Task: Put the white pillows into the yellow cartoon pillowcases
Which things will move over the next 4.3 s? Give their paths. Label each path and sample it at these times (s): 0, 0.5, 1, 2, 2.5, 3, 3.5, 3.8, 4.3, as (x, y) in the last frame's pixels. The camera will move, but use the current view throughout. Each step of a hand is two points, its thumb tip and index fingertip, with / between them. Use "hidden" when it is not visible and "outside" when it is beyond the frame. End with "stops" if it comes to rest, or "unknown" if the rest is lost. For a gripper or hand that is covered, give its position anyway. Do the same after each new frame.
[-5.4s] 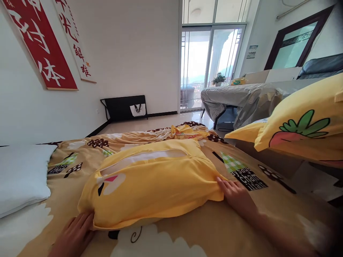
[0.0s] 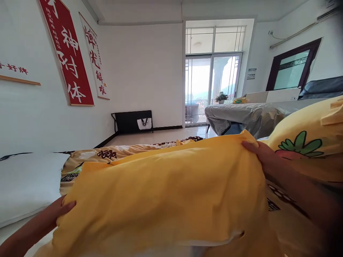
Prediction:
yellow cartoon pillowcase: (163, 203) (155, 215) (147, 209) (158, 200) (163, 200) (164, 193) (164, 191) (163, 191) (166, 190)
white pillow: (163, 252) outside (144, 249) (131, 190) (134, 192) (142, 185) (147, 191) (145, 195) (147, 191)
left hand: (79, 195)/(90, 187) (68, 177)/(66, 181) (69, 166)/(63, 172) (173, 186)/(177, 182) (168, 197)/(171, 198) (190, 185)/(189, 186) (191, 185)/(195, 175) (189, 186)/(195, 178) (194, 183)/(200, 176)
right hand: (240, 141)/(240, 145) (249, 141)/(250, 136) (224, 142)/(225, 139) (177, 178)/(172, 171) (182, 180)/(177, 173) (193, 169)/(188, 169) (190, 175)/(186, 175) (189, 174)/(185, 173) (195, 170)/(191, 170)

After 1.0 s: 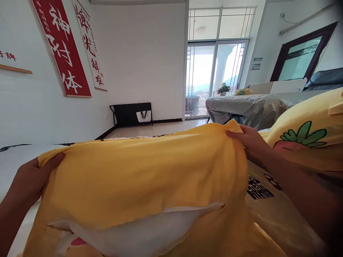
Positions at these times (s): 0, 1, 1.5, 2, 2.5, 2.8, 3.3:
yellow cartoon pillowcase: (147, 196) (157, 189) (163, 188) (164, 182) (163, 181) (162, 180) (165, 180)
white pillow: (145, 232) (131, 180) (135, 182) (142, 175) (147, 181) (145, 184) (147, 180)
left hand: (67, 156)/(61, 163) (172, 175)/(176, 172) (167, 186)/(170, 187) (189, 174)/(188, 176) (189, 174)/(194, 165) (188, 175)/(194, 169) (192, 173)/(199, 166)
right hand: (225, 132)/(226, 129) (176, 168)/(172, 161) (181, 170)/(176, 164) (192, 160)/(188, 160) (189, 165)/(185, 166) (188, 164)/(185, 163) (194, 160)/(190, 160)

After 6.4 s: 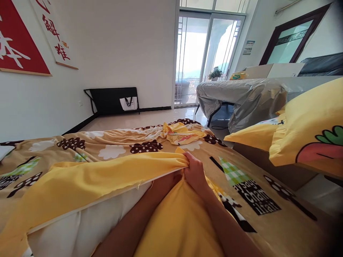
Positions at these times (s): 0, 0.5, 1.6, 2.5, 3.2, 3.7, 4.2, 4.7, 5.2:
white pillow: (88, 225) (88, 226) (89, 225) (90, 224) (92, 225) (96, 222) (95, 222) (95, 225) (96, 222)
left hand: (182, 172)/(183, 162) (186, 177)/(192, 168) (182, 185)/(185, 179) (182, 180)/(186, 176) (177, 176)/(183, 166) (176, 176)/(181, 167) (182, 182)/(183, 171) (181, 179)/(184, 168) (182, 182)/(185, 176)
right hand: (186, 167)/(179, 159) (188, 170)/(181, 158) (179, 165)/(176, 171) (184, 166)/(175, 163) (183, 166)/(173, 161) (182, 165)/(172, 159) (183, 166)/(173, 161) (183, 169)/(177, 168) (186, 170)/(180, 164)

